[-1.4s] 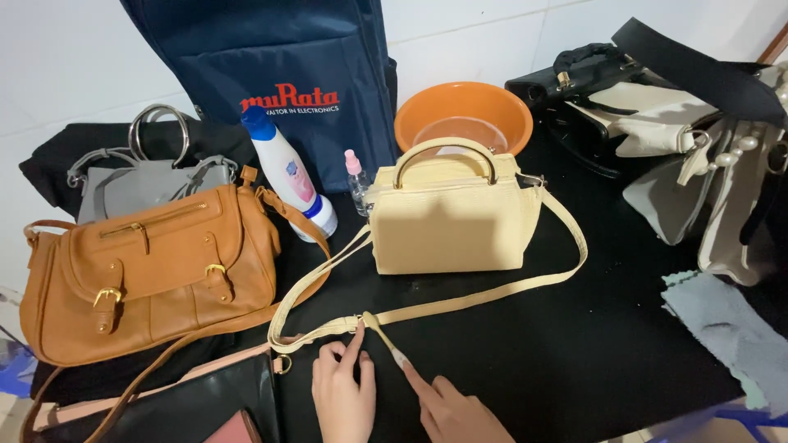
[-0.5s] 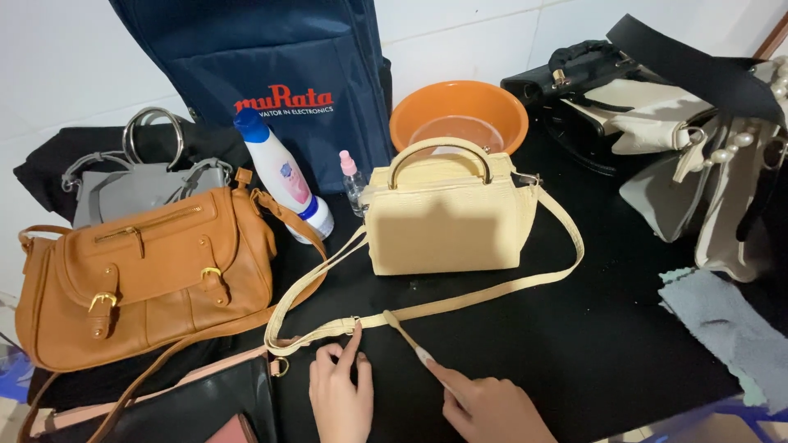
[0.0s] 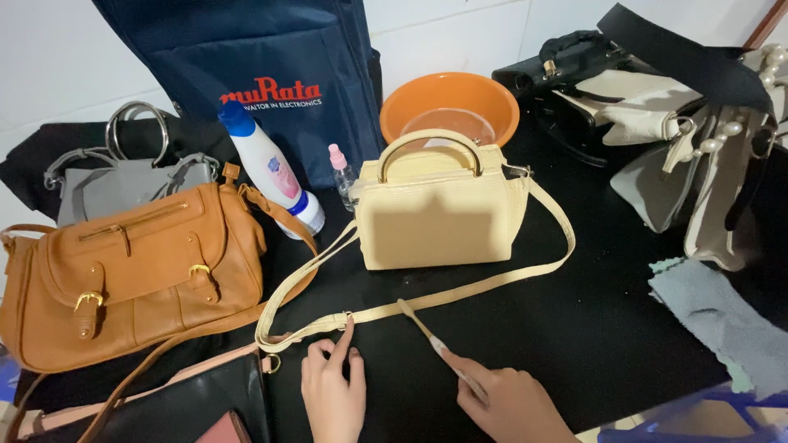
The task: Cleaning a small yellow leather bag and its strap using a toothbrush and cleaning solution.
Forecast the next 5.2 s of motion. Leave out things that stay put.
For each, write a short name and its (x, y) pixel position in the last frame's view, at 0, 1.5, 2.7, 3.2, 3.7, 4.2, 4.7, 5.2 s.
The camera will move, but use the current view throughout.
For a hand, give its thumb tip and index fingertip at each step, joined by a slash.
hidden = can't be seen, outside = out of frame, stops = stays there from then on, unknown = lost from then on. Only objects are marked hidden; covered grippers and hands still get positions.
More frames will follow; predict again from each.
white and yellow toothbrush: (440, 347) (527, 329) (589, 311) (600, 306) (607, 300) (612, 298) (413, 342) (400, 361)
right hand: (465, 392)/(443, 352) (549, 379)/(535, 331) (613, 357)/(599, 318) (622, 351)/(610, 312) (628, 344)/(617, 307) (629, 349)/(618, 307) (440, 392)/(420, 341) (424, 406)/(401, 361)

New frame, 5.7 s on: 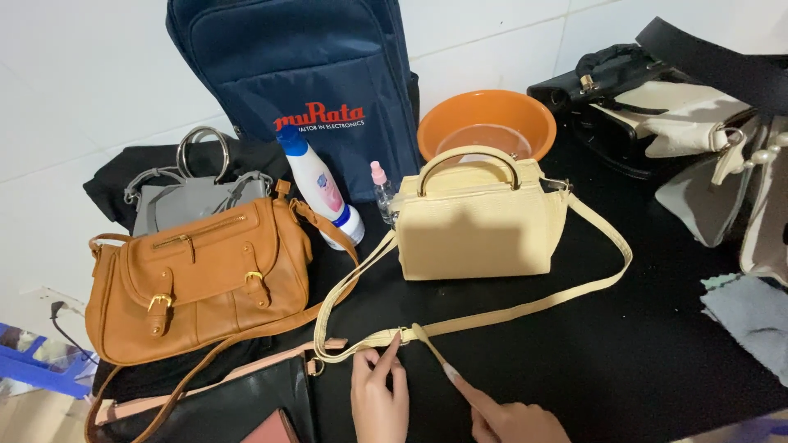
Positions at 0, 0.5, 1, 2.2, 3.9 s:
white and yellow toothbrush: (449, 370) (476, 365) (526, 357) (504, 359) (652, 327)
right hand: (477, 420)/(454, 374) (504, 414)/(481, 369) (554, 410)/(536, 357) (530, 407)/(512, 353) (685, 380)/(669, 332)

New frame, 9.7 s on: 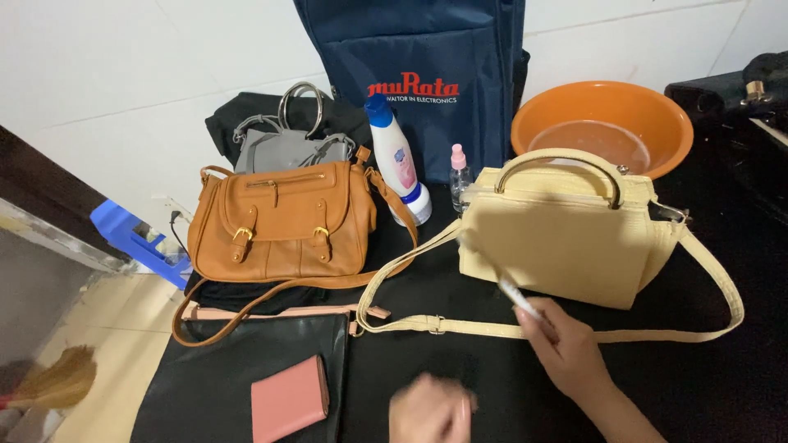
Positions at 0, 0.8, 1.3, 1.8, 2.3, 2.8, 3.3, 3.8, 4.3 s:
white and yellow toothbrush: (507, 285) (568, 240) (561, 246) (554, 249) (541, 253) (530, 257) (522, 261) (498, 280) (477, 292)
yellow handbag's long shoulder strap: (486, 329) (486, 329) (486, 329) (486, 329) (487, 325) (488, 327) (486, 327) (488, 334) (499, 351)
left hand: (459, 373)/(468, 383) (442, 253)/(446, 258) (447, 258)/(452, 261) (441, 256)/(446, 260) (376, 254)/(375, 256) (382, 263)/(390, 276) (408, 266)/(410, 278) (418, 276)/(411, 278) (404, 266)/(406, 268)
right hand: (524, 319)/(518, 317) (570, 266)/(558, 290) (564, 273)/(556, 285) (558, 279)/(563, 273) (551, 284)/(556, 275) (542, 287)/(547, 277) (536, 290)/(536, 281) (517, 311)/(513, 291) (504, 318)/(497, 302)

